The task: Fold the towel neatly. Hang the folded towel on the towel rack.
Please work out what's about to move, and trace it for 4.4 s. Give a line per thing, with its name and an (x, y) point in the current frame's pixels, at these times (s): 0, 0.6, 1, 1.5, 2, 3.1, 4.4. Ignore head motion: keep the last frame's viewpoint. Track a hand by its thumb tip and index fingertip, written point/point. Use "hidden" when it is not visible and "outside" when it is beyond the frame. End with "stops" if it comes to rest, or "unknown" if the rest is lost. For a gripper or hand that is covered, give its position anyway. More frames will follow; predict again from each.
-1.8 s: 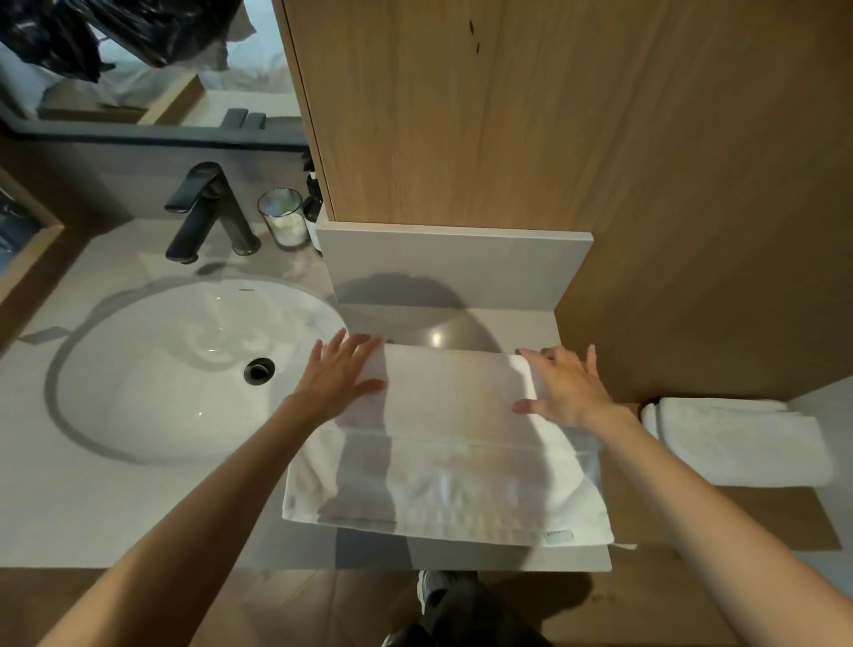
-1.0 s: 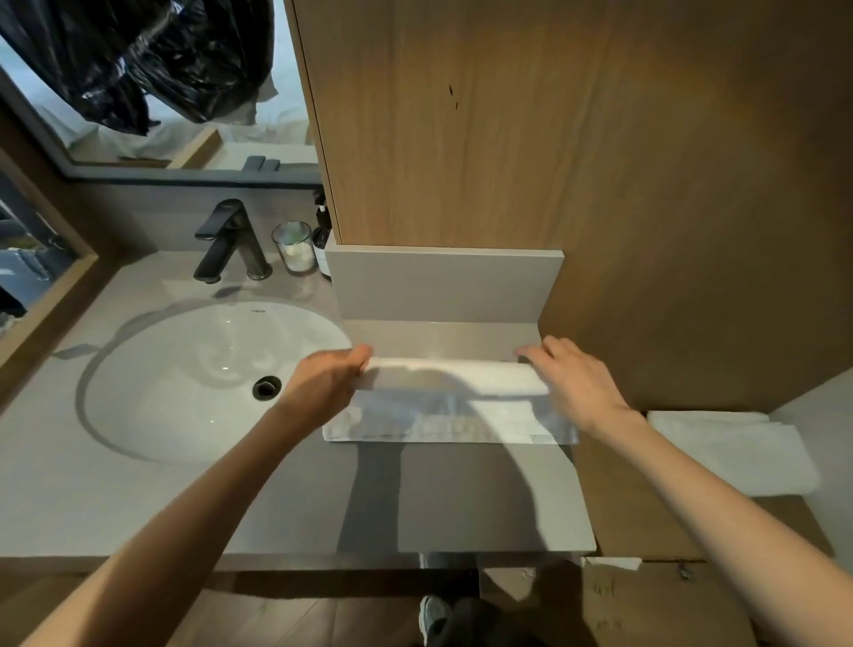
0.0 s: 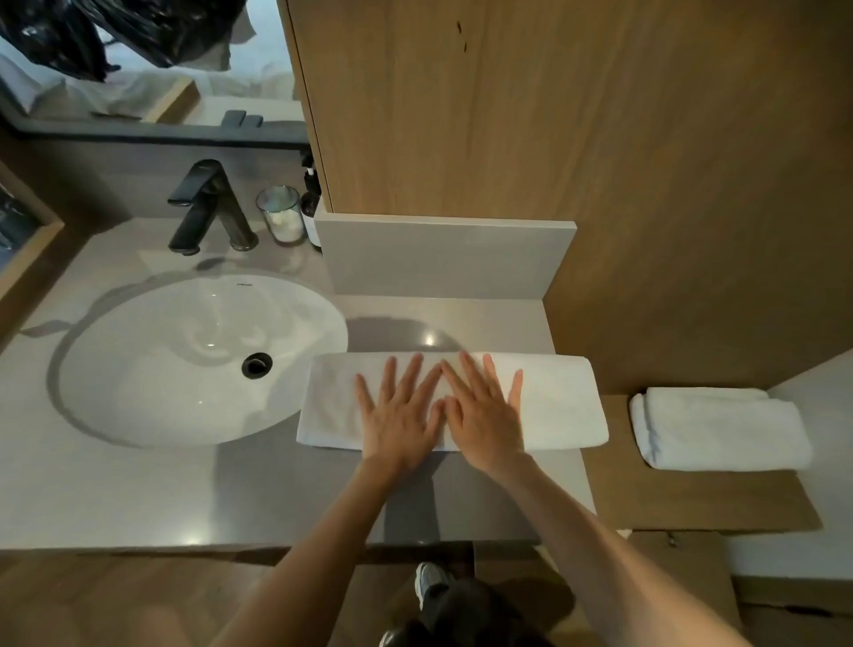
white towel: (450, 400) (440, 401) (444, 413) (454, 507) outside hidden hidden
left hand: (443, 402)/(434, 361) (388, 399)/(363, 360) (378, 411)/(354, 372) (370, 503)/(350, 458) (707, 554)/(700, 420) unknown
right hand: (441, 408)/(444, 375) (533, 392)/(544, 357) (537, 395)/(560, 365) (567, 490)/(591, 455) (813, 596)/(815, 503) unknown

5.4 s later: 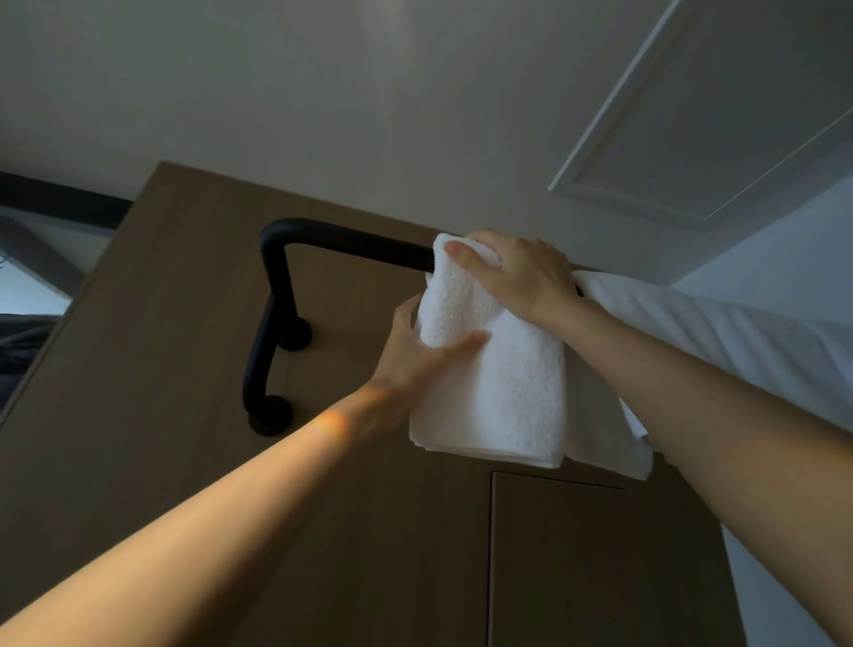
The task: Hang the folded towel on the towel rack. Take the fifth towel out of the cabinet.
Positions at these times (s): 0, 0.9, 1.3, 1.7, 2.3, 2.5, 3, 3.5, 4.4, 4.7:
white towel: (490, 360) (487, 330) (507, 331) (515, 334) (513, 350) (513, 350) hidden hidden hidden hidden
left hand: (489, 330)/(431, 290) (454, 432)/(441, 371) (469, 414)/(458, 342) (478, 421)/(462, 351) (427, 511)/(430, 439) outside/(446, 570) unknown
right hand: (454, 239)/(458, 245) (509, 399)/(458, 330) (582, 428)/(485, 364) (585, 440)/(491, 362) (588, 593)/(543, 490) outside/(567, 628) unknown

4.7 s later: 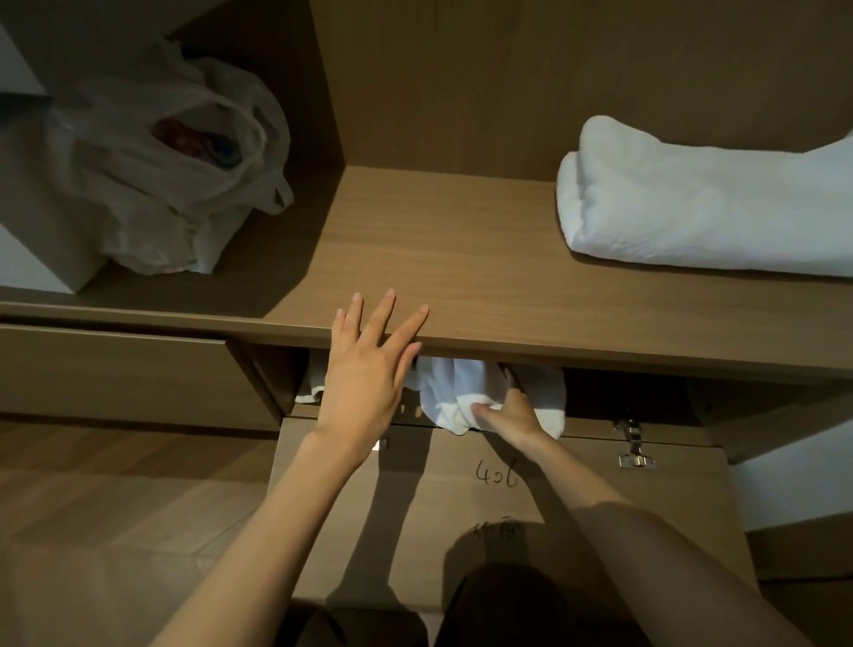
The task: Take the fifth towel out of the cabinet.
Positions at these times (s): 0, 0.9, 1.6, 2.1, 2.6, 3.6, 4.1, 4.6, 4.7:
white towel: (473, 394) (516, 397) hidden hidden hidden hidden hidden hidden hidden
left hand: (411, 342)/(418, 309) (469, 439)/(502, 348) unknown
right hand: (473, 406)/(498, 387) (563, 436)/(559, 429) unknown

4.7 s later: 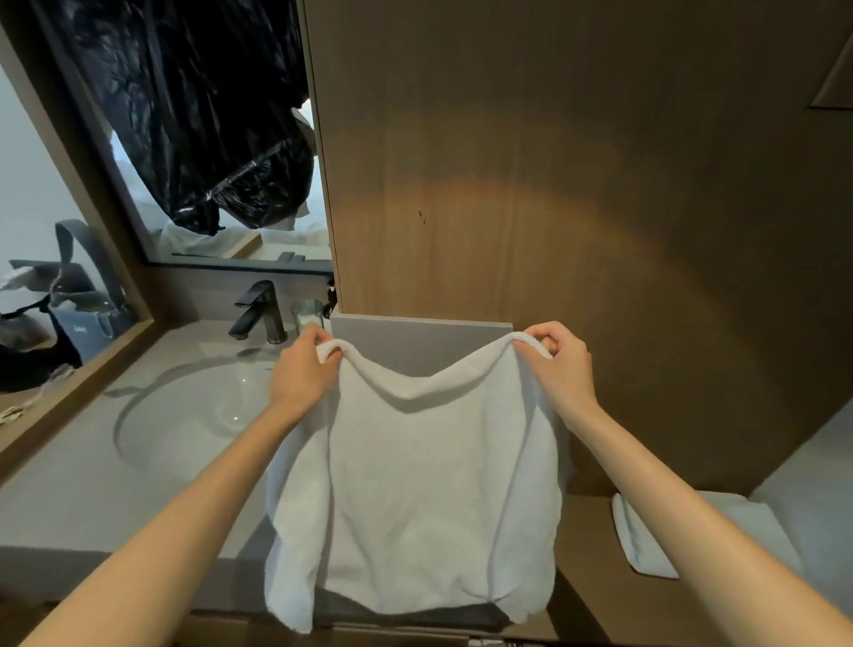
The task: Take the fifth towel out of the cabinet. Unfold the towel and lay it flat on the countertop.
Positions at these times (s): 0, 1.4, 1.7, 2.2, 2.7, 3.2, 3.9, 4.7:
white towel: (416, 487) (402, 481) (400, 480) (417, 490) (425, 496) (415, 477) (406, 468) (393, 472)
left hand: (337, 347)/(328, 344) (349, 454)/(332, 423) (337, 427)/(338, 395) (409, 437)/(397, 422) (419, 442)/(412, 452) (406, 418)/(400, 426) (419, 396)/(416, 400) (413, 411)/(428, 399)
right hand: (514, 336)/(519, 334) (417, 466)/(421, 426) (413, 461)/(421, 423) (456, 442)/(452, 427) (507, 469)/(556, 471) (495, 406)/(492, 414) (429, 388)/(431, 382) (440, 423)/(440, 412)

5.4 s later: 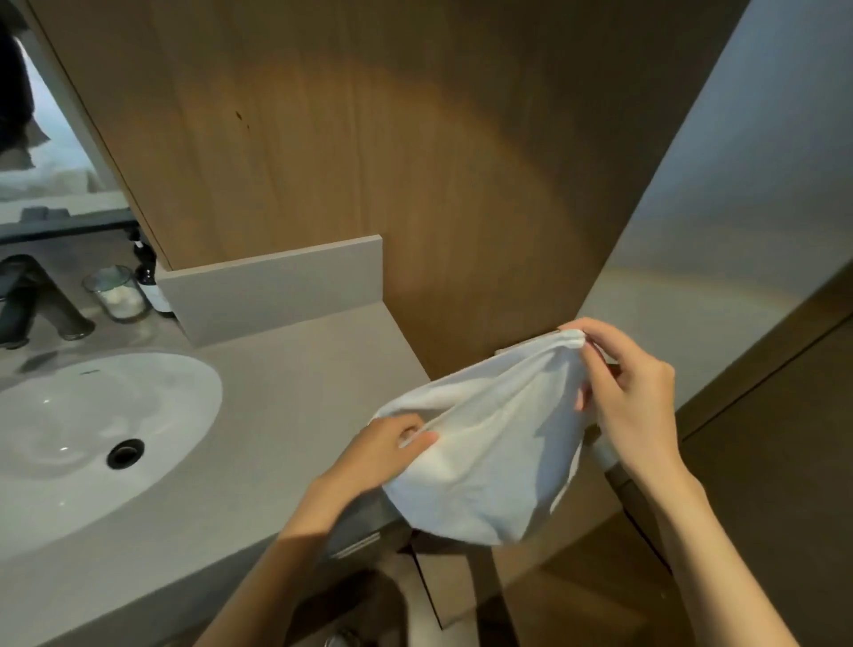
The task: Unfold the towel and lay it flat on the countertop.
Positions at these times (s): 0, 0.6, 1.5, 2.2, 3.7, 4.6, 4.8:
white towel: (490, 447) (688, 588) (683, 609) (447, 553) (324, 409) stops
left hand: (437, 431)/(427, 443) (559, 562)/(538, 585) (489, 563)/(467, 546) (258, 474)/(252, 478) (211, 338)/(214, 334) (276, 357)/(260, 338) (293, 362)/(287, 339)
right hand: (583, 341)/(563, 328) (818, 458)/(796, 441) (821, 508)/(804, 488) (577, 412)/(568, 398) (393, 305)/(393, 300) (356, 342)/(351, 322) (375, 343)/(372, 326)

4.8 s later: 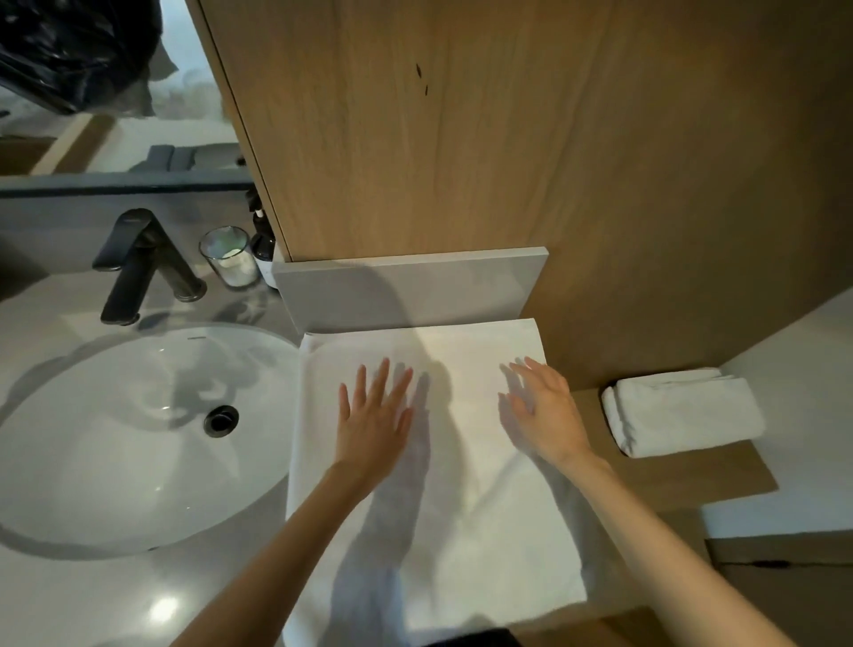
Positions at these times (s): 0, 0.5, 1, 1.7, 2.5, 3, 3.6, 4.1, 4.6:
white towel: (437, 480) (429, 488) (428, 495) (423, 483) (436, 481) (434, 476) (441, 478) stops
left hand: (411, 404)/(405, 364) (445, 468)/(437, 415) (441, 462)/(434, 416) (402, 436)/(422, 422) (409, 445)/(419, 419) (433, 457)/(423, 423) (432, 468)/(427, 423) (442, 503)/(432, 451) (375, 561)/(364, 509)
right hand: (509, 392)/(507, 364) (562, 501)/(580, 481) (580, 489)/(585, 503) (494, 550)/(499, 496) (614, 577)/(630, 523) (440, 488)/(463, 469) (610, 570)/(613, 554) (506, 533)/(489, 494) (524, 516)/(522, 466)

